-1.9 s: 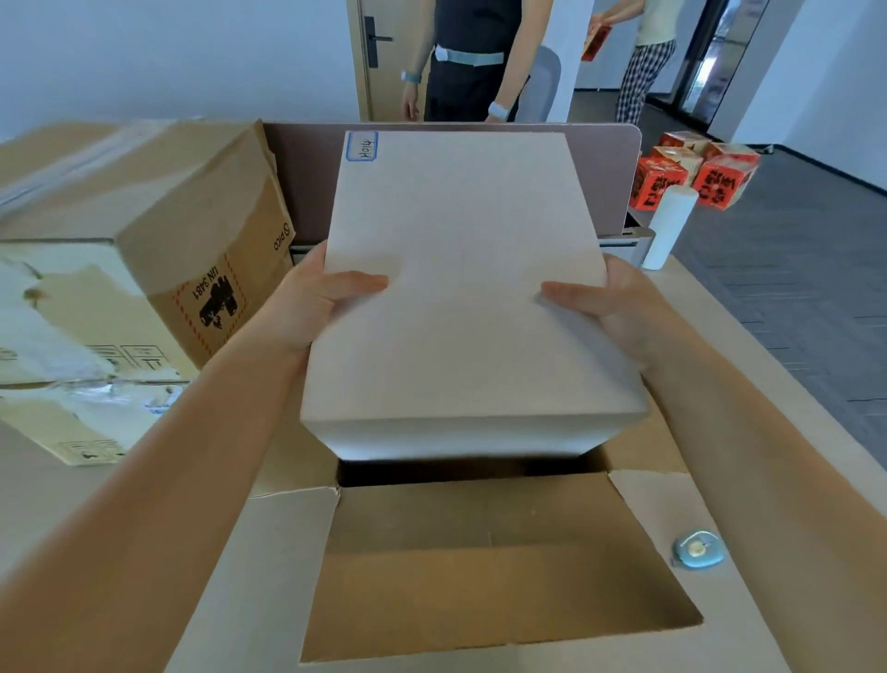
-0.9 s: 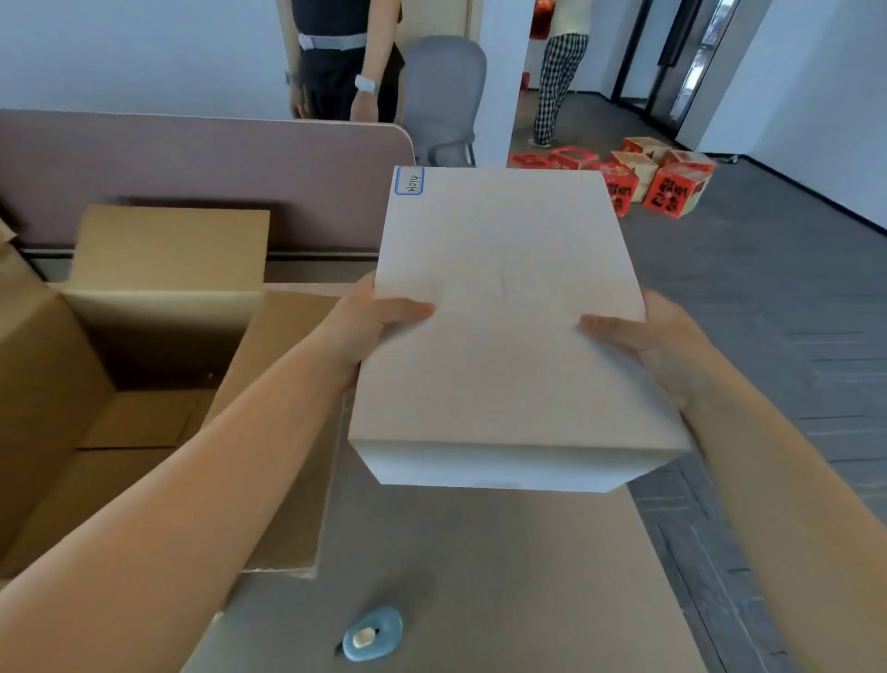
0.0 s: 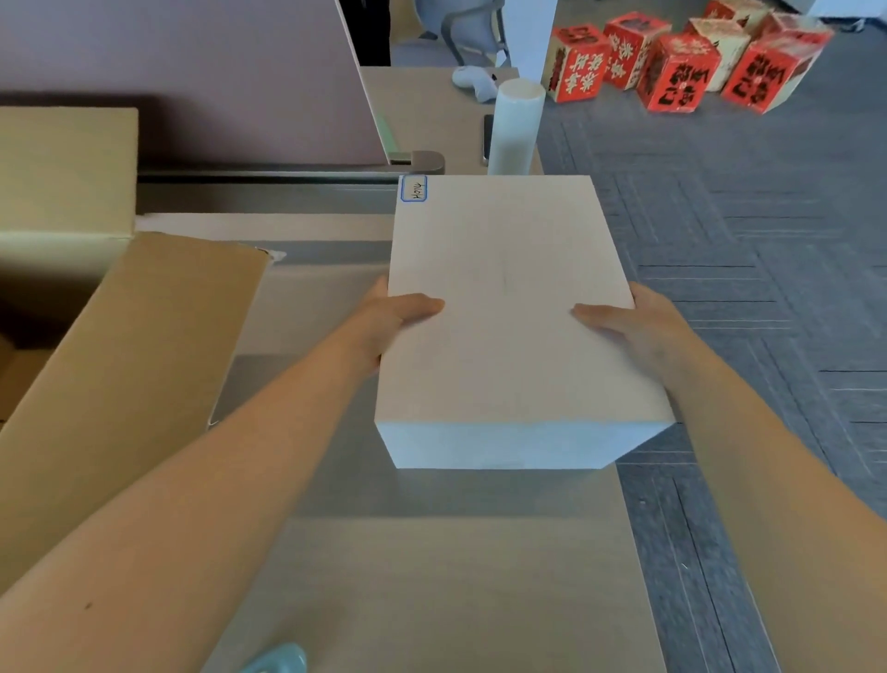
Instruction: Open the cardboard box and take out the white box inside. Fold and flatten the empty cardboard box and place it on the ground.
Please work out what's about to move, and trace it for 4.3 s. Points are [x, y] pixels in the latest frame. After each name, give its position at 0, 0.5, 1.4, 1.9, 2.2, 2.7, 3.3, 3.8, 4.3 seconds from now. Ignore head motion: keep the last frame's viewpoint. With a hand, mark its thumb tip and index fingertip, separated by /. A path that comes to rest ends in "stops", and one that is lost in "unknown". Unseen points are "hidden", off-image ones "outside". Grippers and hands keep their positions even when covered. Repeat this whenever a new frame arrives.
brown cardboard box: [90, 333] [90, 333] [118, 359] [65, 382] [22, 391] [62, 385] [79, 371] outside outside
left hand: [439, 306]/[434, 286] [396, 307]/[381, 246] outside outside outside outside outside outside unknown
right hand: [569, 310]/[571, 292] [535, 299]/[559, 235] outside outside outside outside outside/[12, 544] outside outside

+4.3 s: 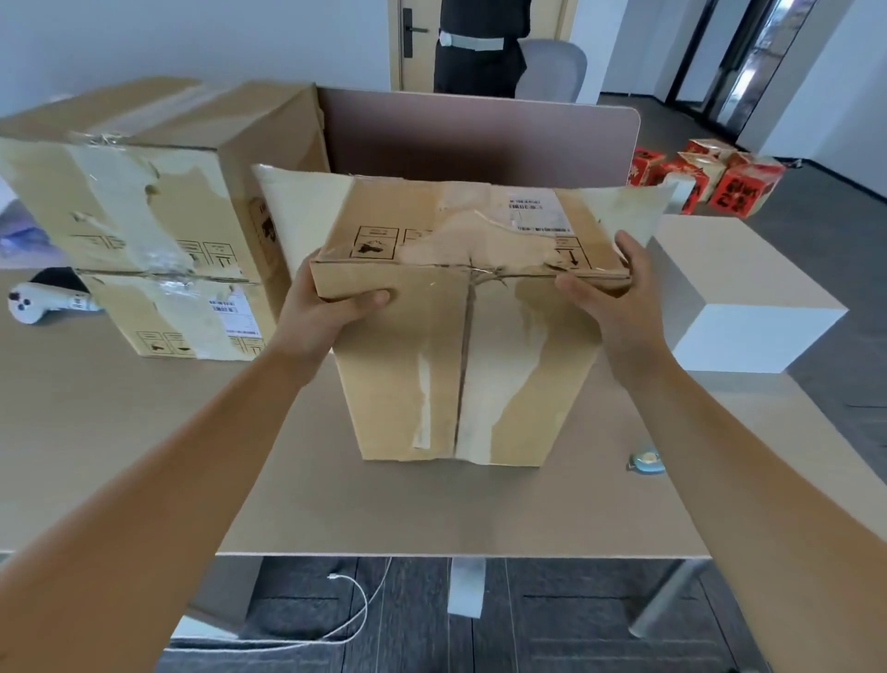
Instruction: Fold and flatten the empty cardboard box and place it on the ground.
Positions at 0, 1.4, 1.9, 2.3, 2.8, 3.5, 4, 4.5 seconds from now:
brown cardboard box: [464, 312] [474, 276] [472, 311] [462, 317] [462, 317] [462, 317] [460, 317] [480, 320]
small blue box cutter: [647, 462] [647, 462] [647, 462] [647, 462] [647, 462] [668, 430] [651, 379] [651, 394]
left hand: [391, 302]/[372, 253] [438, 278]/[380, 248] [434, 295]/[383, 278] [549, 311]/[541, 287] [597, 471]/[572, 449] [626, 440]/[633, 392] [562, 355]/[572, 303] [635, 331]/[622, 308]
right hand: [543, 282]/[594, 236] [508, 266]/[543, 256] [504, 284]/[536, 278] [613, 326]/[623, 311] [669, 463]/[676, 434] [647, 439]/[680, 424] [646, 367]/[645, 370] [645, 377]/[647, 384]

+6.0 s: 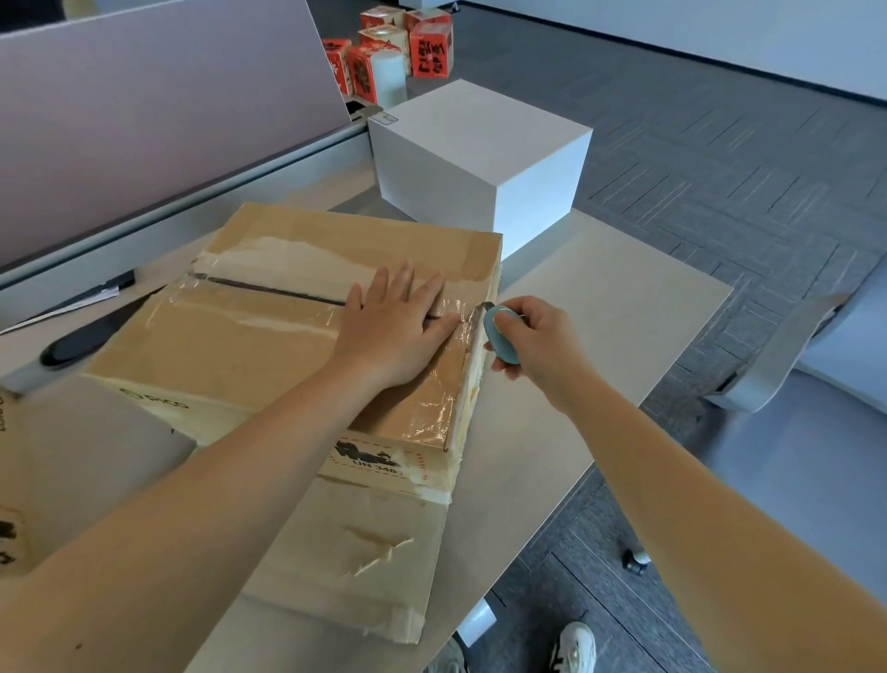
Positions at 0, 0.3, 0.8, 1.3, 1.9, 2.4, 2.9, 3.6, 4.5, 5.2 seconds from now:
brown cardboard box: [319, 361] [319, 363] [322, 362] [319, 362] [330, 367] [335, 416] [352, 413] [346, 411] stops
small blue box cutter: [500, 333] [506, 328] [498, 342] [498, 361] [529, 334] [494, 272] [277, 322] [173, 339] [161, 352] [241, 324]
left hand: [456, 308]/[440, 262] [455, 311]/[441, 264] [456, 309]/[441, 262] [456, 310]/[441, 263] [463, 307]/[441, 261] [434, 311]/[395, 275] [176, 363]/[139, 308] [167, 380]/[169, 314] [173, 389]/[173, 321] [178, 372]/[164, 302]
right hand: [499, 312]/[488, 315] [502, 308]/[484, 310] [491, 320]/[476, 327] [487, 340]/[472, 348] [524, 311]/[504, 311] [479, 251]/[464, 245] [253, 309]/[253, 299] [156, 336]/[139, 321] [153, 344]/[131, 340] [229, 329]/[211, 303]

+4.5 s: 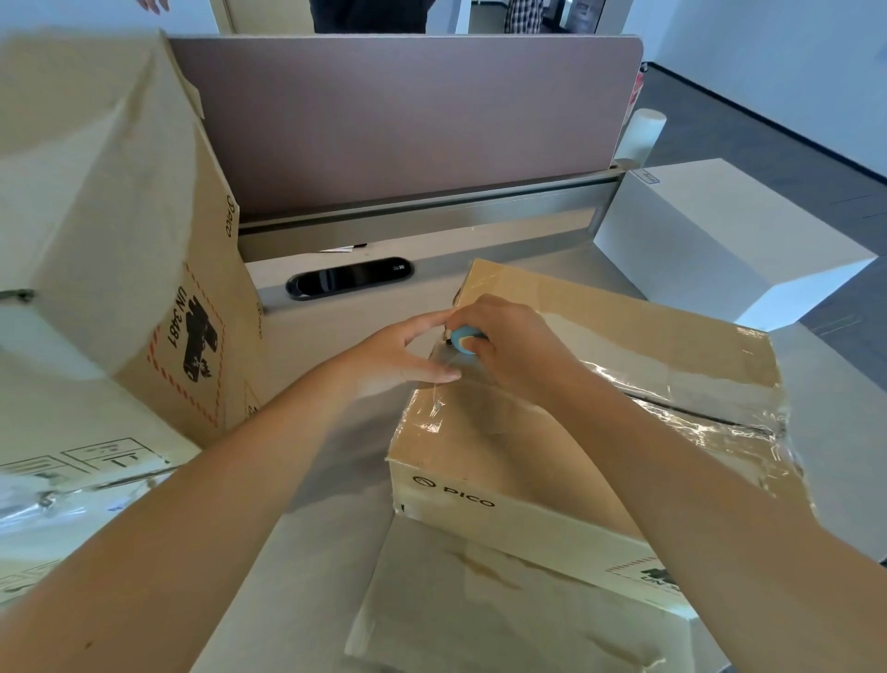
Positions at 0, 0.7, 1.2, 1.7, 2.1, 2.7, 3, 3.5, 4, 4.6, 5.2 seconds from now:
brown cardboard box: [582, 455] [585, 460] [581, 456] [564, 441] [562, 430] [566, 417] [566, 411] [576, 413] [579, 412] [571, 417] [507, 432]
small blue box cutter: [466, 340] [547, 343] [541, 350] [640, 367] [639, 369] [736, 382] [754, 381] [757, 383] [777, 399] [781, 403] [688, 378]
left hand: [459, 375]/[463, 311] [481, 365]/[476, 296] [515, 395]/[494, 308] [500, 385]/[481, 301] [620, 408]/[591, 319] [622, 400]/[584, 312] [667, 404]/[637, 319] [722, 437]/[671, 336] [716, 441]/[668, 340] [629, 398]/[608, 307] [541, 408]/[480, 330]
right hand: [470, 332]/[443, 319] [539, 344]/[526, 314] [541, 353]/[527, 329] [650, 370]/[622, 350] [645, 367]/[620, 343] [757, 388]/[722, 365] [760, 382]/[733, 366] [768, 380]/[743, 368] [773, 399]/[764, 383] [748, 385]/[798, 403] [667, 362]/[692, 364]

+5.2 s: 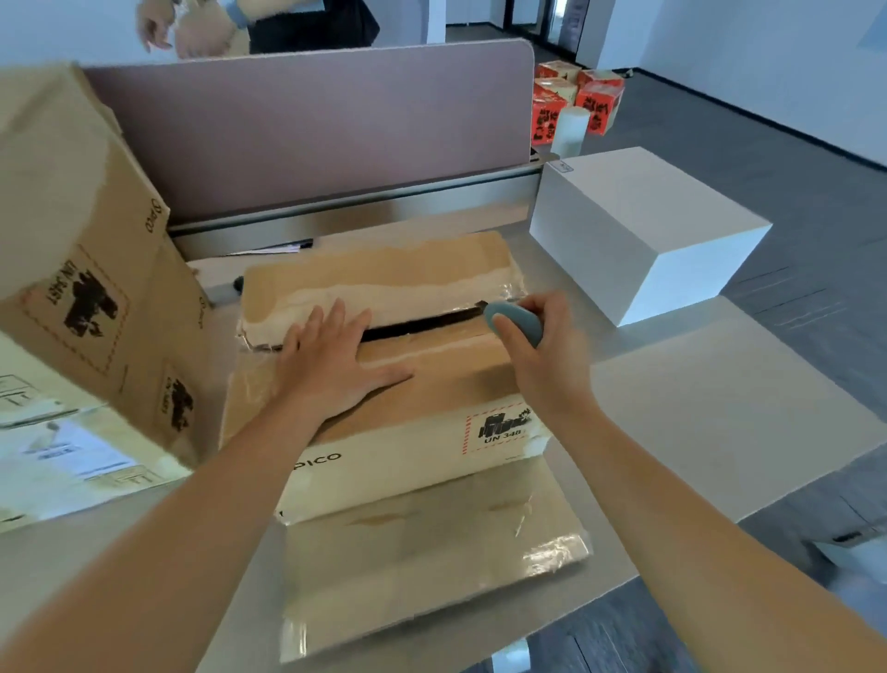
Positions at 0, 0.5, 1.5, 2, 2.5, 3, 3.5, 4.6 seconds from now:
brown cardboard box: [388, 389] [406, 410] [433, 374] [429, 376] [419, 361] [416, 353] stops
small blue box cutter: [513, 322] [488, 380] [549, 350] [633, 349] [590, 413] [601, 396] [608, 398] [589, 415]
left hand: [411, 364]/[368, 301] [411, 427]/[362, 331] [481, 420]/[447, 336] [547, 349]/[478, 315] [550, 380]/[555, 320] [570, 371]/[589, 323] [572, 373]/[589, 332] [566, 368]/[586, 330]
right hand: [496, 310]/[513, 309] [458, 360]/[483, 362] [528, 336]/[546, 329] [612, 333]/[620, 327] [587, 390]/[591, 385] [602, 371]/[599, 365] [605, 377]/[598, 372] [584, 393]/[576, 393]

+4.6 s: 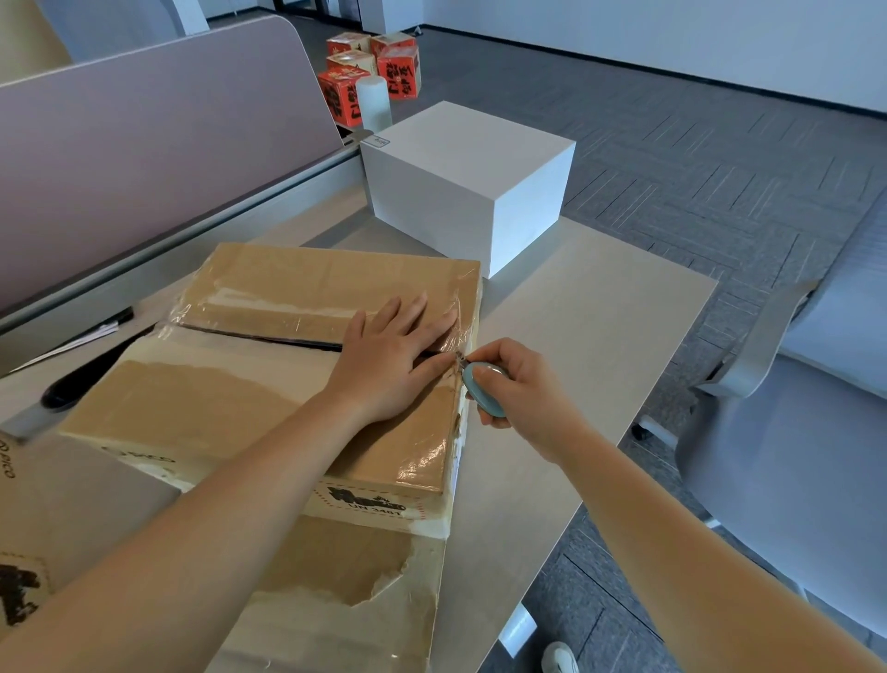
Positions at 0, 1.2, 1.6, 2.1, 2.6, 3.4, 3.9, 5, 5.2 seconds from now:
brown cardboard box: [298, 391] [275, 392] [323, 379] [323, 379] [323, 379] [319, 380] [315, 382] [308, 379] [310, 375]
small blue box cutter: [484, 387] [529, 313] [593, 304] [566, 376] stops
left hand: [450, 346]/[455, 301] [458, 327]/[433, 307] [555, 347]/[519, 310] [532, 434]/[495, 397] [497, 356]/[450, 306] [389, 407]/[300, 373] [365, 418]/[272, 388] [356, 418]/[263, 394] [345, 411]/[275, 402]
right hand: [474, 364]/[466, 369] [518, 296]/[505, 282] [574, 309]/[578, 301] [554, 374]/[547, 366] [502, 312]/[478, 283] [411, 342]/[386, 309] [386, 326]/[407, 325] [389, 318]/[413, 315] [376, 318]/[370, 301]

